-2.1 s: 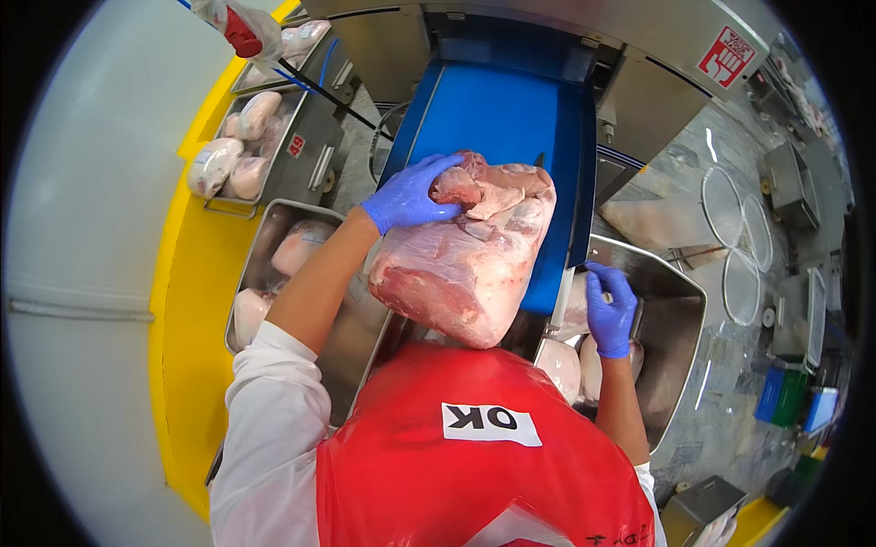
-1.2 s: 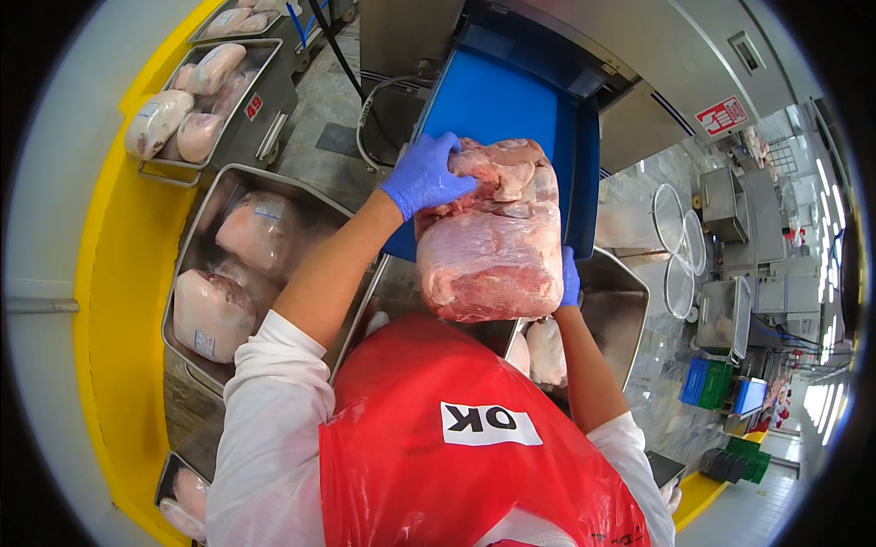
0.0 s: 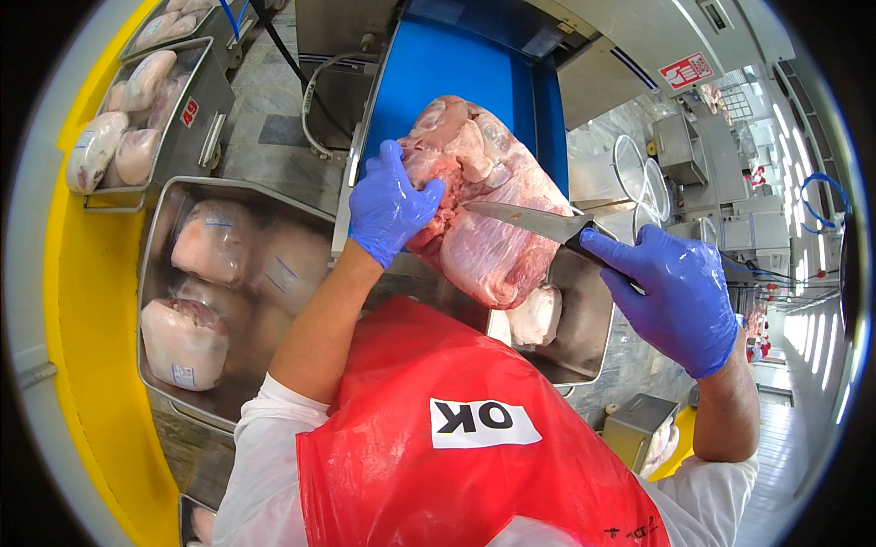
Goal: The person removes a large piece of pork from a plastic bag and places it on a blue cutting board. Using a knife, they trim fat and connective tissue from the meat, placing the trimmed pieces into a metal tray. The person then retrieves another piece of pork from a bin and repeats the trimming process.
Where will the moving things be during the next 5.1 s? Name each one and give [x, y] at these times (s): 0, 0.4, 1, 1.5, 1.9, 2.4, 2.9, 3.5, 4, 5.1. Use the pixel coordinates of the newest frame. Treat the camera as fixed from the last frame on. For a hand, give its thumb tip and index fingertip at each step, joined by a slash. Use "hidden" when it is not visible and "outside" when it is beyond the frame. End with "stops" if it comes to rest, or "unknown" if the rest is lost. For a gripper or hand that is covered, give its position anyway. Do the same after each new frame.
black-handled knife: [554, 227] [536, 245] [560, 258] [563, 239] [541, 250] [558, 258] [543, 248] [536, 269] [560, 274] [555, 284]
left hand: [436, 181]/[398, 153] [432, 181]/[399, 156] [436, 185]/[399, 155] [433, 184]/[396, 154] [422, 181]/[388, 155] [422, 182]/[389, 154] [424, 182]/[391, 155] [414, 179]/[383, 155] [447, 194]/[450, 182] [420, 132]/[420, 131]
right hand: [614, 274]/[596, 246] [582, 295]/[569, 261] [596, 325]/[592, 288] [613, 288]/[597, 257] [579, 300]/[569, 272] [596, 319]/[588, 280] [575, 305]/[564, 265] [559, 324]/[560, 290] [584, 334]/[584, 296] [577, 341]/[586, 306]

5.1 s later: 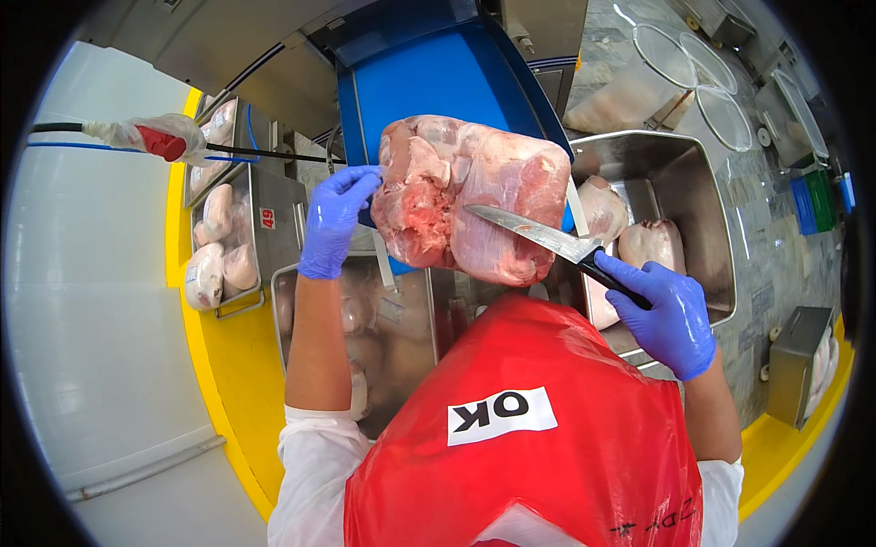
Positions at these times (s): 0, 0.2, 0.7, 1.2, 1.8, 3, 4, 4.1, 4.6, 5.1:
black-handled knife: [558, 245] [559, 244] [558, 245] [558, 245] [560, 245] [499, 230] [517, 240] [519, 241] [491, 221] [529, 242]
left hand: [372, 177]/[379, 172] [321, 163]/[326, 157] [299, 158]/[297, 166] [295, 170]/[292, 162] [297, 208]/[307, 206] [422, 200]/[390, 183] [417, 209]/[395, 193] [416, 211]/[394, 194] [421, 213]/[392, 197] [426, 219]/[394, 200]
right hand: [615, 298]/[605, 256] [617, 299]/[606, 256] [614, 304]/[607, 263] [620, 305]/[610, 262] [619, 307]/[611, 263] [570, 272]/[534, 239] [572, 292]/[552, 253] [568, 291]/[552, 247] [560, 279]/[510, 232] [583, 294]/[553, 256]

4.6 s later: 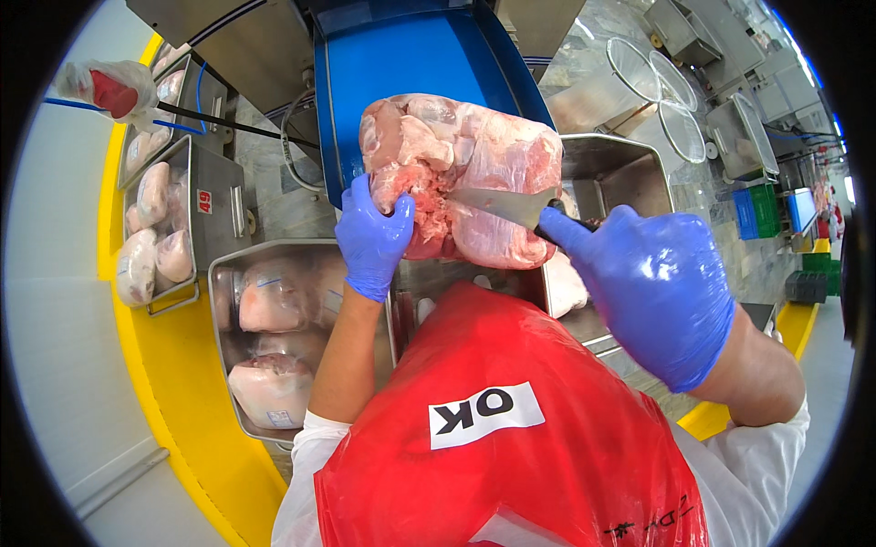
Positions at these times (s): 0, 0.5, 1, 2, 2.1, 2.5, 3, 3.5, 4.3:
large raw pork leg: [461, 178] [458, 172] [463, 173] [459, 177] [458, 176] [467, 166] [476, 171] [487, 176] [484, 174]
black-handled knife: [523, 208] [529, 233] [529, 228] [528, 238] [528, 238] [521, 215] [531, 218] [570, 262] [573, 234]
left hand: [403, 196]/[370, 176] [408, 204]/[373, 180] [403, 196]/[371, 181] [406, 207]/[375, 189] [406, 208]/[375, 189] [409, 205]/[381, 192] [424, 192]/[380, 136] [428, 169]/[421, 100] [417, 175]/[389, 129]
right hand: [590, 270]/[547, 221] [580, 286]/[557, 248] [562, 284]/[558, 253] [575, 292]/[557, 254] [571, 293]/[556, 258] [555, 278]/[556, 243] [566, 274]/[566, 234] [609, 322]/[612, 284] [618, 285]/[597, 238]

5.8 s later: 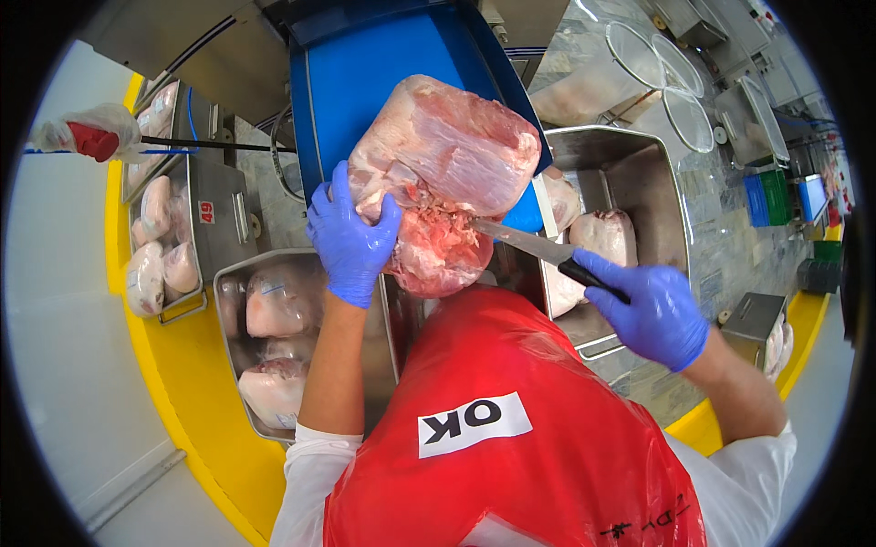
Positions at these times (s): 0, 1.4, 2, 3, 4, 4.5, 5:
large raw pork leg: [441, 181] [408, 179] [388, 179] [421, 177] [415, 196] [405, 220] [452, 312]
black-handled knife: [550, 252] [552, 216] [561, 290] [531, 187] [532, 167] [532, 157] [532, 157]
left hand: [389, 199]/[341, 162] [372, 201]/[321, 179] [353, 201]/[308, 181] [381, 211]/[312, 187] [335, 251]/[326, 236] [313, 253]/[323, 242] [379, 353]/[371, 327]
right hand: [594, 298]/[581, 256] [579, 281]/[596, 250] [571, 315]/[576, 308] [539, 218]/[557, 190] [479, 115]/[468, 122] [478, 151]/[476, 149] [542, 256]/[529, 254]

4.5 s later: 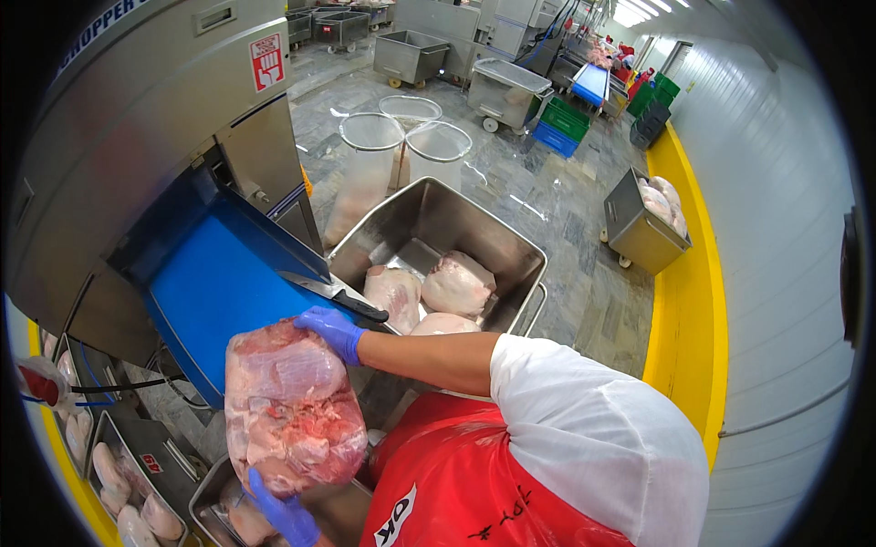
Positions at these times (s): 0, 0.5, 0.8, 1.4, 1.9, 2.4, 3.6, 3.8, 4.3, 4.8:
large raw pork leg: [293, 406] [374, 446] [438, 383] [451, 298] [451, 298] [451, 298] hidden hidden hidden hidden
left hand: [250, 473]/[251, 460] [341, 511]/[326, 497] [418, 415]/[396, 406] [378, 463]/[360, 464] outside [434, 532]/[423, 538] outside stops
right hand: [296, 327]/[295, 325] [397, 361]/[389, 367] [484, 302]/[469, 313] [545, 364]/[547, 367] [558, 340]/[560, 340] [498, 313]/[498, 308] [328, 468]/[314, 464] [356, 488]/[341, 484] outside outside

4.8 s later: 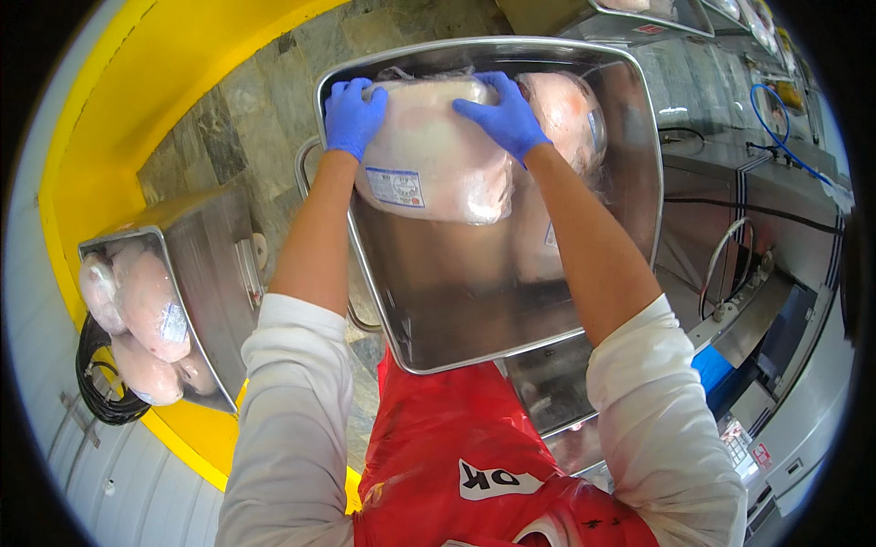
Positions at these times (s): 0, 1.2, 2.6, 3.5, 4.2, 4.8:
pale skin-on pork leg: [435, 150] [442, 212] [494, 270] [507, 292] [475, 288] [469, 290]
clear plastic bag with label: [428, 157] [450, 202] [513, 266] [533, 316] [468, 303] [501, 279]
left hand: [380, 89]/[367, 83] [391, 166]/[379, 151] [445, 226]/[441, 226] [459, 325]/[467, 312] [393, 379]/[391, 362] [391, 299]/[379, 258]
right hand: [455, 103]/[476, 78] [493, 222]/[482, 218] [512, 307]/[501, 328] [462, 394]/[461, 392] [488, 263]/[490, 262] [550, 242]/[547, 244]

